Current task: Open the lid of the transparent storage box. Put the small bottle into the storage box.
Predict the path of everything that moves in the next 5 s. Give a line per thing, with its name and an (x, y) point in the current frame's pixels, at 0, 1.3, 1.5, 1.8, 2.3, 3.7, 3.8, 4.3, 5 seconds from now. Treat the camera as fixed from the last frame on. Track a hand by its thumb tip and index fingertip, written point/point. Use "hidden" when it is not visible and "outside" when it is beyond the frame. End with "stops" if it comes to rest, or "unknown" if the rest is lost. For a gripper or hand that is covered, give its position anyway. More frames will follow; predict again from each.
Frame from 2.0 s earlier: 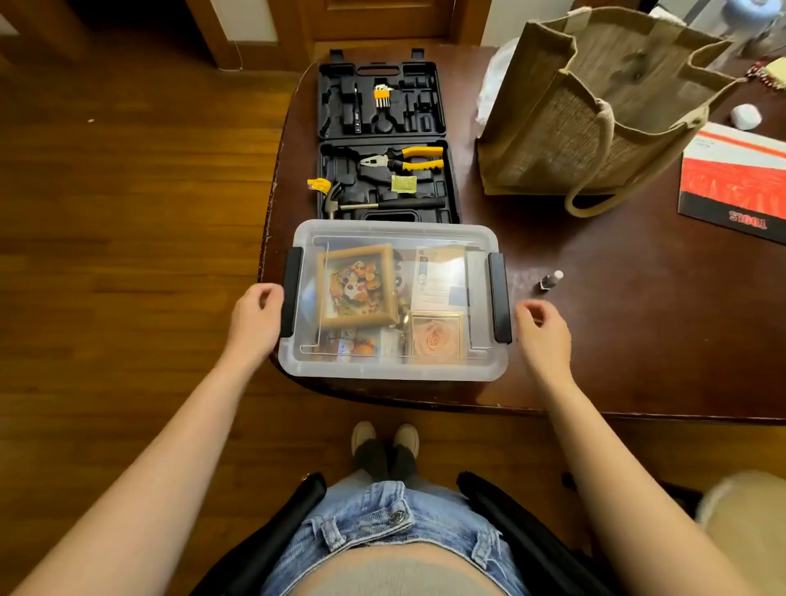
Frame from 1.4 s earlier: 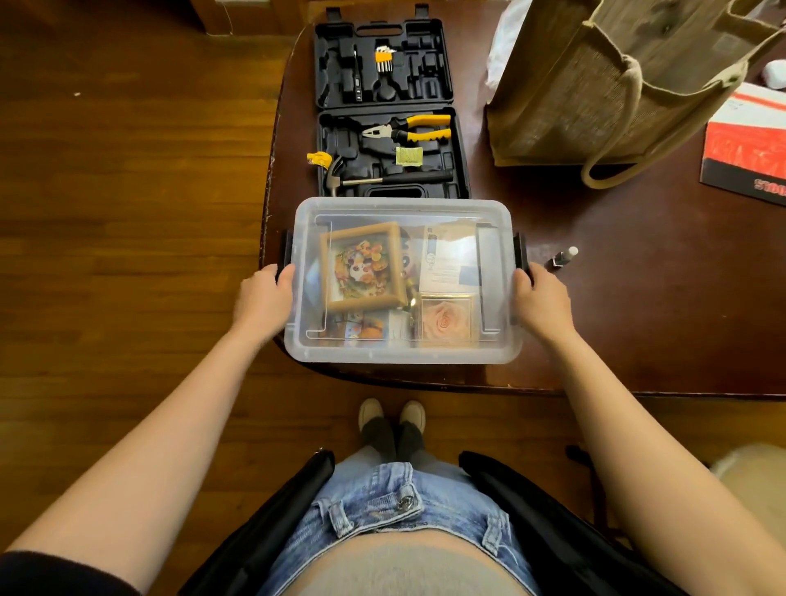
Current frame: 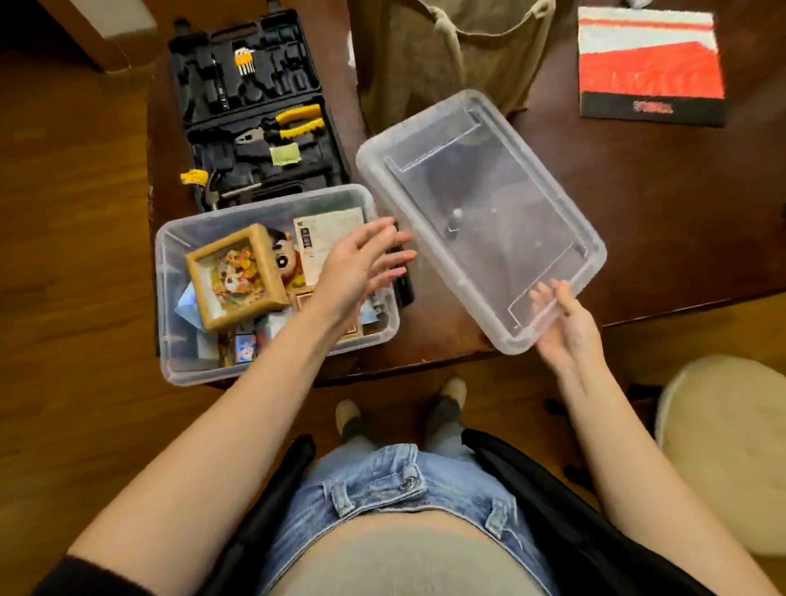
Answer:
transparent plastic lid: (481, 219) (555, 242) stops
small bottle with white cap: (454, 221) (454, 221) (454, 221) (454, 221) (453, 222) (341, 192) (335, 200) (345, 209) (356, 197)
white and green packaging box: (327, 241) (327, 241) (327, 241) (327, 241) (327, 241) (213, 236) (192, 274) (163, 279) (163, 279)
gray cylindrical gadget: hidden hidden hidden hidden hidden (332, 242) (332, 242) (332, 242) (353, 248)
left hand: (391, 232)/(396, 224) (453, 242)/(467, 238) (331, 231)/(349, 226) (216, 237)/(237, 229) (265, 205)/(286, 200) (183, 213)/(206, 215) (182, 230)/(204, 235) (310, 228)/(323, 230) (352, 233)/(342, 243)
right hand: (555, 284)/(545, 281) (510, 276)/(500, 280) (440, 241)/(431, 246) (382, 214)/(371, 215) (455, 210)/(471, 210) (340, 177)/(337, 185) (332, 186)/(333, 196) (334, 197)/(346, 203) (351, 191)/(353, 193)

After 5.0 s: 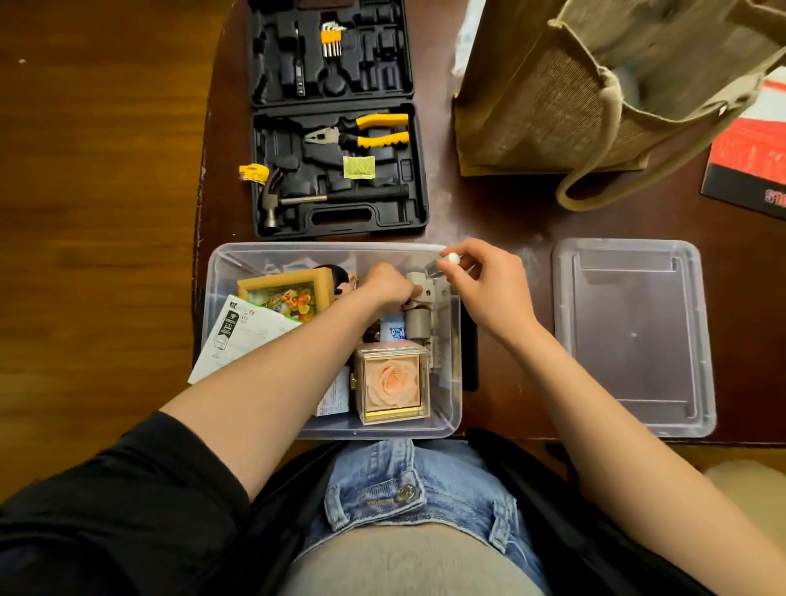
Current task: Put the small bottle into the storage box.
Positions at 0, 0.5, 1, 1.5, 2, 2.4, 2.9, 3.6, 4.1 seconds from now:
small bottle with white cap: (442, 264) (439, 269) (430, 274) (422, 279) (416, 284) (416, 284) (416, 284) hidden hidden
white and green packaging box: (239, 338) (239, 338) (239, 338) (239, 338) (239, 338) (239, 338) (239, 338) (239, 338) (245, 378)
gray cylindrical gadget: (419, 307) (384, 296) (323, 287) (314, 295) (314, 293) (314, 292) (314, 292) (357, 310) (385, 304)
left hand: (420, 288)/(405, 292) (383, 276)/(378, 272) (324, 256)/(342, 238) (323, 254)/(345, 242) (316, 251)/(337, 240) (313, 253)/(335, 240) (312, 253)/(333, 240) (357, 265)/(375, 262) (268, 294)/(263, 274)
right hand: (440, 260)/(440, 260) (434, 265)/(445, 266) (421, 296)/(414, 303) (417, 293)/(415, 296) (394, 313)/(397, 320) (389, 307)/(418, 285) (391, 302)/(421, 282) (377, 283)/(376, 273) (395, 293)/(417, 277)

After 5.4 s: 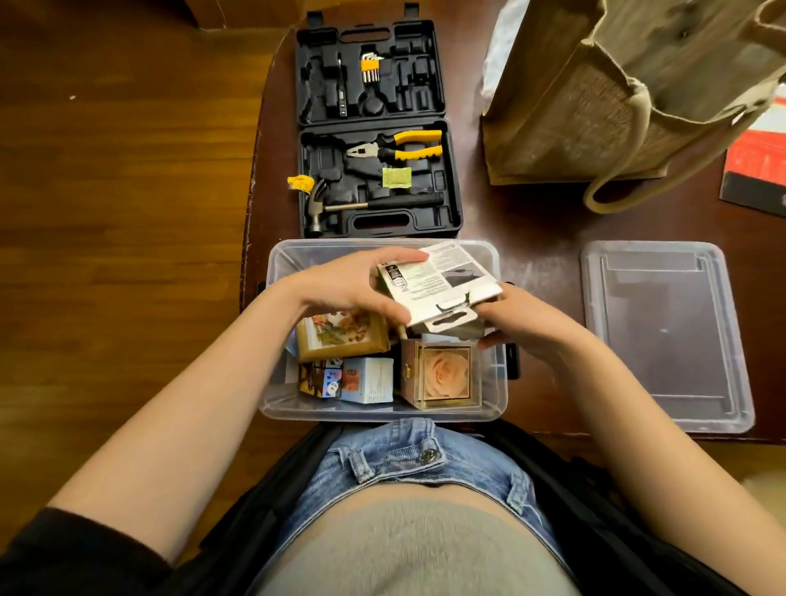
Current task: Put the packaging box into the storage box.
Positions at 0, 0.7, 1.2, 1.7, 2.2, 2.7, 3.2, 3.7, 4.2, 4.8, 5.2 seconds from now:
white and green packaging box: (438, 284) (412, 243) (436, 266) (451, 267) (429, 261) (415, 259) (417, 258) (405, 255) (403, 265) (416, 276) (423, 266)
left hand: (413, 324)/(432, 260) (396, 265)/(400, 236) (388, 268)/(397, 248) (385, 277)/(381, 253) (380, 280)/(373, 278) (378, 272)/(369, 289) (376, 307)/(371, 304) (376, 295)/(372, 302) (376, 289)/(381, 287) (382, 273)/(380, 287) (394, 268)/(392, 284)
right hand: (457, 312)/(444, 305) (443, 277)/(464, 239) (458, 271)/(465, 262) (466, 269)/(474, 261) (457, 272)/(448, 255) (454, 277)/(437, 256) (463, 283)/(448, 259) (451, 278)/(429, 254) (442, 288)/(419, 261) (434, 300)/(430, 282) (434, 298)/(431, 291)

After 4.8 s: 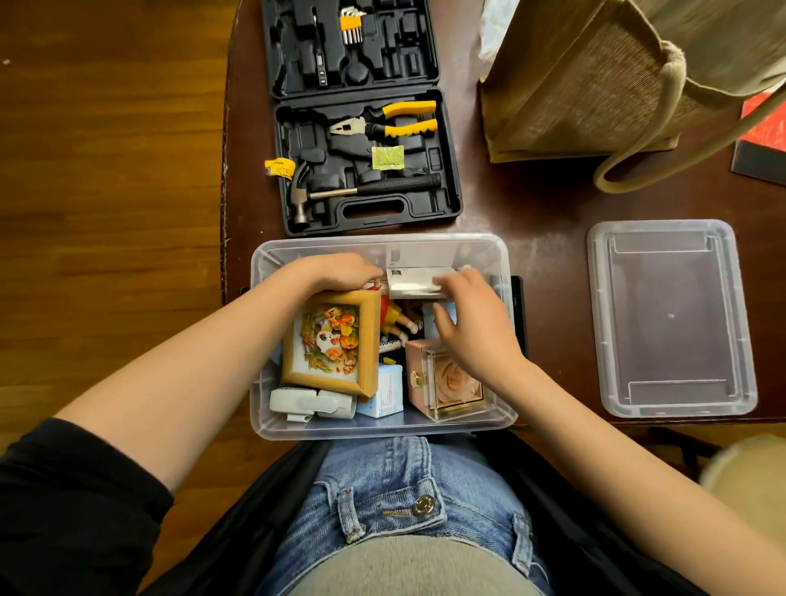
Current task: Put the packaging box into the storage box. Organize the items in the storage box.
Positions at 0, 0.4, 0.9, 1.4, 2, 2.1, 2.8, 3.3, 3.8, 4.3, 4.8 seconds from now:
white and green packaging box: (420, 281) (427, 266) stops
wooden picture frame: (332, 340) (331, 339) (338, 344) (338, 344) (338, 344) (338, 344) (341, 359) (352, 344) stops
pink rose display box: (450, 381) (450, 381) (450, 381) (450, 381) (450, 381) (450, 381) (450, 381) (453, 379) (398, 358) (326, 365) (324, 386)
white battery: (391, 347) (391, 347) (391, 347) (391, 347) (391, 347) (391, 347) (391, 347) (391, 347) (391, 347) (391, 347) (410, 329)
left hand: (379, 270)/(376, 284) (393, 267)/(390, 282) (405, 251)/(389, 282) (394, 251)/(382, 282) (396, 247)/(381, 275) (393, 248)/(381, 280) (363, 286)/(380, 280) (475, 374)/(441, 328) (396, 330)/(413, 290) (335, 313)/(351, 299) (312, 270)/(319, 285)
right hand: (438, 301)/(433, 281) (438, 298)/(433, 289) (440, 309)/(447, 326) (455, 290)/(460, 252) (447, 306)/(459, 245) (458, 309)/(454, 273) (465, 286)/(441, 265) (466, 286)/(447, 279) (456, 283)/(434, 285) (407, 326)/(396, 332) (409, 331)/(407, 346)

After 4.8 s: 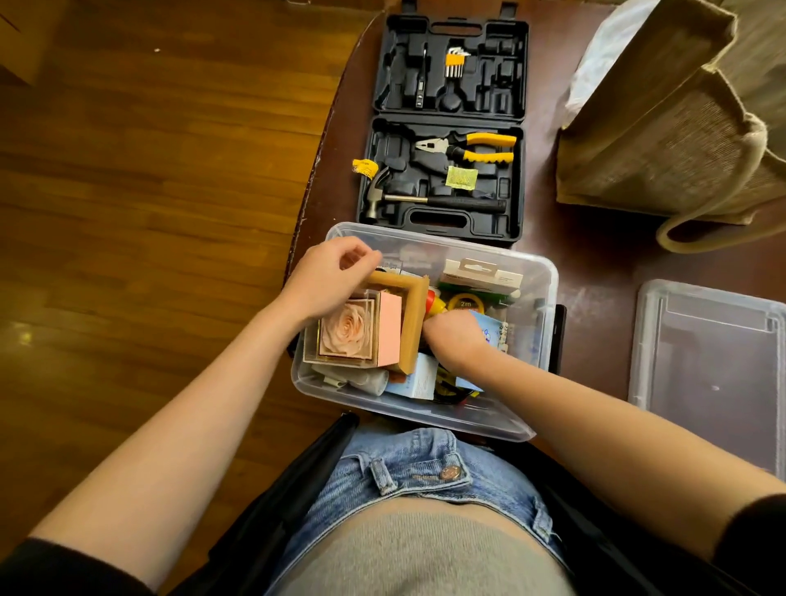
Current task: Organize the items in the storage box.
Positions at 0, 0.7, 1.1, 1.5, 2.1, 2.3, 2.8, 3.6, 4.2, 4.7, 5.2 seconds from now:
yellow tape measure: (465, 305) (465, 305) (465, 305) (470, 309) (470, 327) (472, 328) (469, 339) (451, 344) hidden hidden hidden
light blue wipe packet: (484, 340) (493, 352) (494, 363) (495, 378) (501, 371) (504, 370) (512, 376) (507, 366) (503, 359) (495, 374) (491, 378)
white battery: (451, 329) (482, 311) (472, 308) (470, 322) (482, 319) (483, 319) (479, 329) (489, 315) (495, 307) stops
left hand: (379, 251)/(380, 266) (451, 239)/(449, 246) (461, 280)/(462, 284) (457, 305)/(472, 299) (451, 333)/(478, 303) (447, 339)/(469, 304) (445, 339)/(468, 326) (445, 337)/(445, 338) (449, 336)/(481, 315) (452, 337)/(486, 305) (451, 333)/(471, 322)
right hand: (446, 334)/(442, 346) (479, 310)/(497, 324) (473, 319)/(481, 316) (473, 332)/(482, 330) (481, 339)/(490, 334) (485, 340)/(492, 333) (497, 342)/(494, 334) (494, 317)/(495, 296) (484, 333)/(485, 345) (475, 346)/(485, 342) (476, 335)/(492, 324)

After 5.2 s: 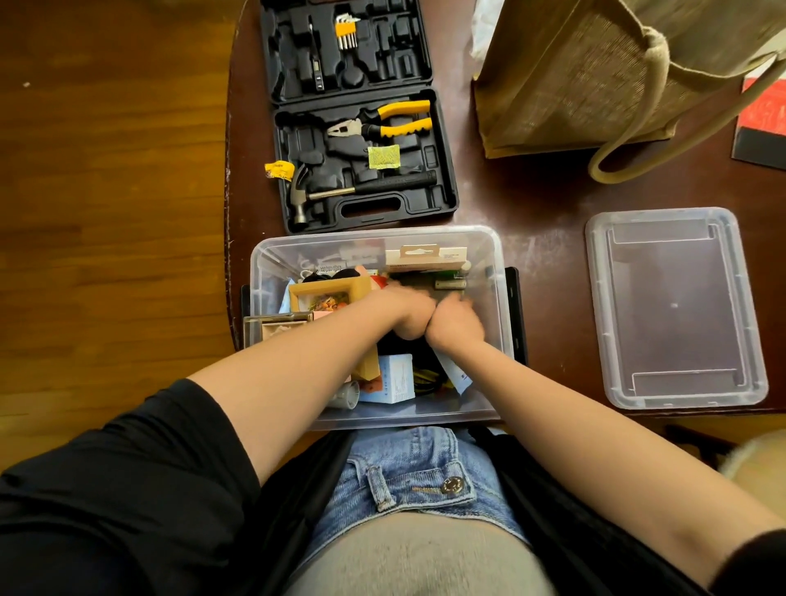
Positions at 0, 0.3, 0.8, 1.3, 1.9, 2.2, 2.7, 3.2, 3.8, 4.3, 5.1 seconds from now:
white battery: hidden hidden hidden hidden hidden (449, 321) (440, 304) (451, 301) stops
left hand: (413, 322)/(431, 304) (414, 324)/(429, 308) (427, 324)/(450, 288) (425, 324)/(447, 298) (422, 328)/(452, 317) (412, 319)/(445, 324) (407, 320)/(413, 323) (407, 324)/(424, 318) (413, 318)/(439, 296) (414, 325)/(439, 305) (410, 321)/(438, 313)
right hand: (438, 317)/(452, 301) (437, 318)/(443, 298) (436, 322)/(452, 301) (440, 319)/(446, 302) (434, 332)/(436, 346) (436, 330)/(438, 348) (429, 318)/(435, 328) (436, 324)/(438, 317) (442, 325)/(439, 328) (438, 336)/(434, 348) (437, 319)/(440, 334)

